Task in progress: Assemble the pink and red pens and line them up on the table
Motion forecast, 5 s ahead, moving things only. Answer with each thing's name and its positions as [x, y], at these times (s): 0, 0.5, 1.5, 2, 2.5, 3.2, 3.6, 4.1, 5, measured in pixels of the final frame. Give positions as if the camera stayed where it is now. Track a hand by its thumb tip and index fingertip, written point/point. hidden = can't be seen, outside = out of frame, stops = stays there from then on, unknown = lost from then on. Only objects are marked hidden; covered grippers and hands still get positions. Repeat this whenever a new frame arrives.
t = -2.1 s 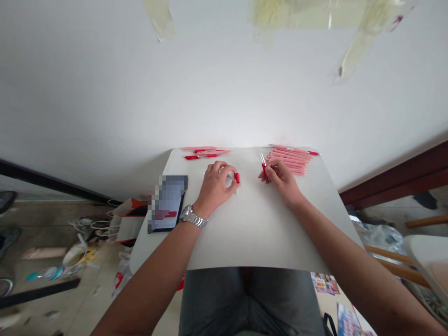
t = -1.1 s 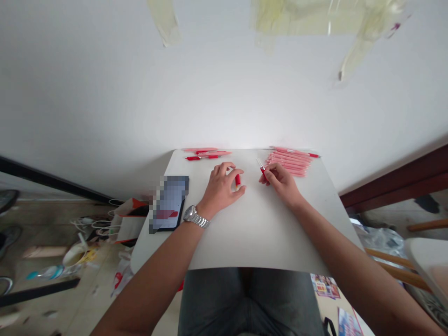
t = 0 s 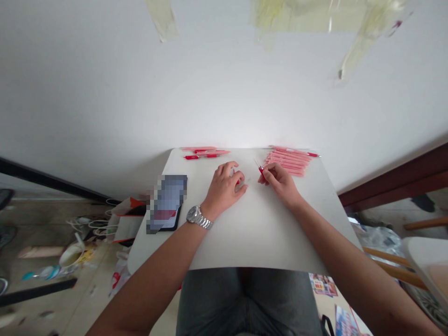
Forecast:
clear pen barrel with red clip: [260, 167] [260, 167] [253, 173] stops
left hand: [245, 186]/[243, 183] [243, 179]/[244, 178] [232, 166]/[231, 165] [234, 167]/[234, 168] [238, 170]/[237, 170] stops
right hand: [264, 171]/[264, 175] [265, 170]/[265, 174] [259, 179]/[261, 180] [258, 182]/[259, 182] [257, 183]/[258, 182] [259, 179]/[258, 176] [260, 177]/[258, 178] stops

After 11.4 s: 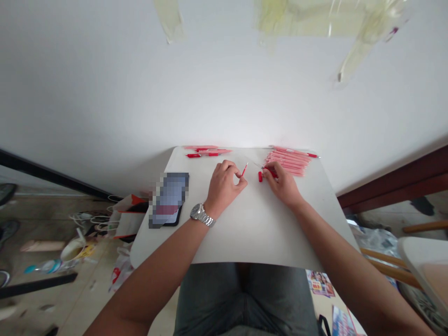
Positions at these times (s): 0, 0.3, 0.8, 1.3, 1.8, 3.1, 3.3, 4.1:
red ink refill: [243, 173] [236, 166] [229, 163] [228, 162] [227, 163] [235, 164] [236, 164] [246, 168]
left hand: [239, 178]/[240, 177] [238, 170]/[237, 172] [234, 163]/[233, 162] [223, 160]/[222, 162] [224, 160]/[223, 162] [240, 168]/[239, 165] stops

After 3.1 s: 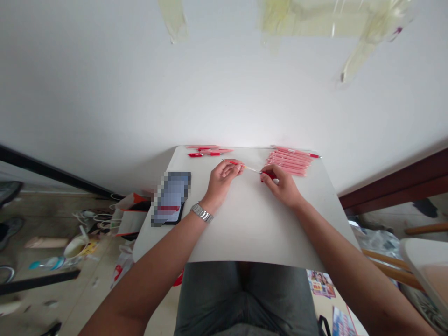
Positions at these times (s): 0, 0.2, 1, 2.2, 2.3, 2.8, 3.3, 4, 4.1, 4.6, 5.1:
clear pen barrel with red clip: [255, 170] [255, 170] [255, 170] [270, 159] [271, 157] [272, 155] [273, 156] [266, 160] [265, 161] [261, 165] [259, 167]
red rubber pen grip: [257, 176] [257, 176] [257, 176] [257, 176] [257, 176] [257, 176] [276, 175] [255, 166] [249, 165] [234, 163] [223, 161]
red ink refill: [237, 163] [238, 163] [248, 167] [264, 152] [265, 151] [267, 149] [267, 150] [260, 154] [258, 155] [253, 159] [252, 163]
left hand: [241, 167]/[240, 165] [240, 167]/[240, 164] [240, 166]/[238, 164] [254, 187]/[261, 180] [255, 189]/[261, 180] [263, 184]/[265, 173] [267, 182]/[269, 174] [252, 175]/[247, 165] [250, 174]/[243, 164] [246, 173]/[233, 165] [233, 164]/[225, 161]
right hand: [262, 176]/[262, 175] [263, 175]/[263, 175] [263, 175]/[263, 174] [275, 164]/[275, 166] [276, 163]/[276, 165] [278, 162]/[278, 165] [278, 162]/[277, 165] [273, 165]/[273, 167] [271, 166]/[271, 168] [269, 169]/[269, 171] [266, 172]/[268, 173]

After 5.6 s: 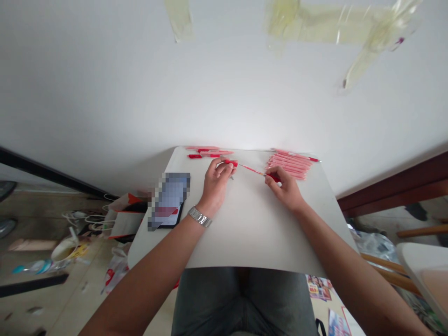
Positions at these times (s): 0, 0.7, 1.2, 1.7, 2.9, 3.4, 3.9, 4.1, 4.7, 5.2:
red rubber pen grip: [232, 163] [239, 167] [243, 170] [245, 171] [245, 171] [247, 169] [250, 165] stops
left hand: [233, 165]/[228, 163] [240, 170]/[234, 166] [244, 172]/[239, 168] [246, 175]/[242, 170] [245, 174]/[240, 169] [242, 171]/[238, 167] [233, 171]/[233, 167] [234, 178]/[233, 171] [231, 181]/[231, 174] [231, 179]/[231, 175]

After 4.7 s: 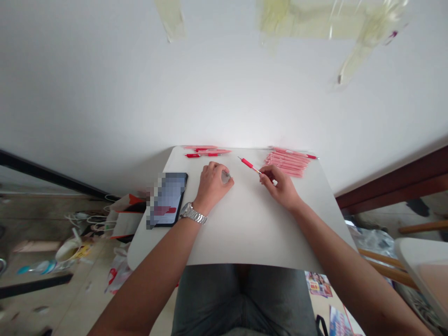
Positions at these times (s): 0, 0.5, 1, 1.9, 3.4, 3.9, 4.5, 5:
small silver pen tip: [227, 174] [227, 173] [229, 172] [227, 162] [234, 165] stops
left hand: [229, 179]/[228, 173] [229, 178]/[229, 174] [229, 175]/[229, 172] [228, 165]/[224, 161] [232, 165]/[229, 162] [235, 167]/[232, 164] [235, 168]/[233, 165] [237, 169]/[235, 166]

